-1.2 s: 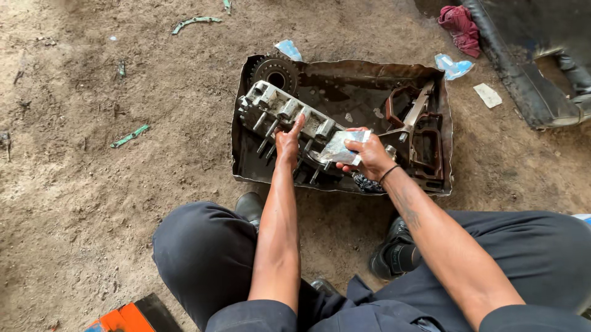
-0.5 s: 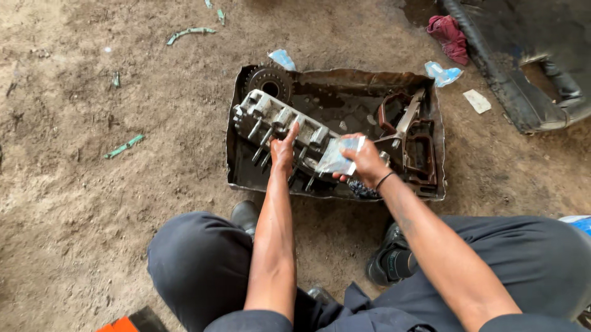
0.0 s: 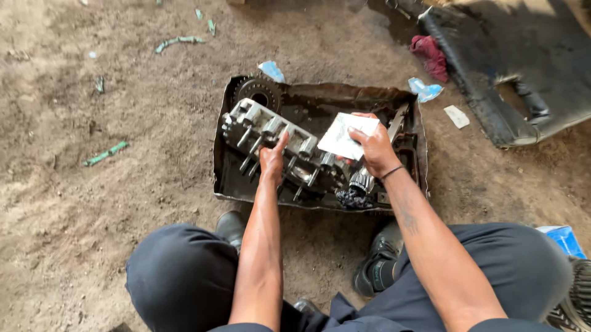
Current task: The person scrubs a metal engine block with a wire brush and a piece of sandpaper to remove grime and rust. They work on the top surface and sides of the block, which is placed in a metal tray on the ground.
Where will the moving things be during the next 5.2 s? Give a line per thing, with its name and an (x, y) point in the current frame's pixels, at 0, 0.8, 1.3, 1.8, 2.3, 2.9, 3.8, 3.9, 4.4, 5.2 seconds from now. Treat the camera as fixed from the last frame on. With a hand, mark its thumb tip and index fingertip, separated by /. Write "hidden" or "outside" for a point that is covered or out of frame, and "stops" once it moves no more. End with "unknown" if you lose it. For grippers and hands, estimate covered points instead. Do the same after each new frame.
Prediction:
flat metal scraper plate: (348, 136) (339, 141) (340, 138) (334, 135) (341, 134) (342, 135) (271, 85) (258, 74) (262, 89) (279, 99)
left hand: (287, 136)/(279, 136) (289, 129)/(289, 142) (289, 130)/(289, 146) (288, 128)/(287, 150) (290, 130)/(287, 144) (288, 132)/(281, 147) (287, 132)/(286, 137) stops
right hand: (351, 132)/(353, 118) (335, 149)/(345, 155) (337, 145)/(347, 153) (333, 144)/(337, 149) (335, 139)/(345, 162) (336, 143)/(345, 169) (275, 96)/(277, 95) (261, 85)/(266, 89) (271, 102)/(279, 101) (289, 103)/(281, 106)

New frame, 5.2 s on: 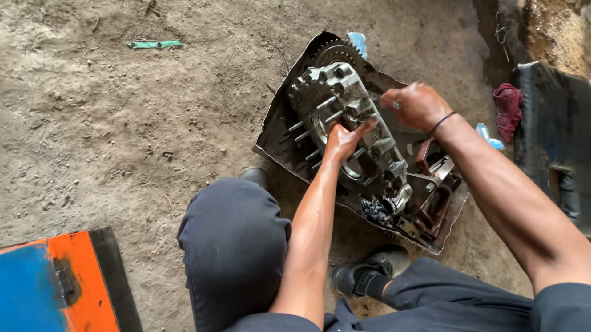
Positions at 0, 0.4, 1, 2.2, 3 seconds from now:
flat metal scraper plate: (384, 88) (381, 86) (379, 78) (390, 73) (386, 74)
left hand: (373, 125)/(363, 126) (374, 124)/(357, 142) (375, 121)/(356, 134) (373, 123)/(360, 123) (375, 125)/(356, 134)
right hand: (392, 99)/(381, 96) (389, 99)/(383, 100) (387, 93)/(384, 88) (396, 93)/(400, 89) (388, 89)/(391, 89)

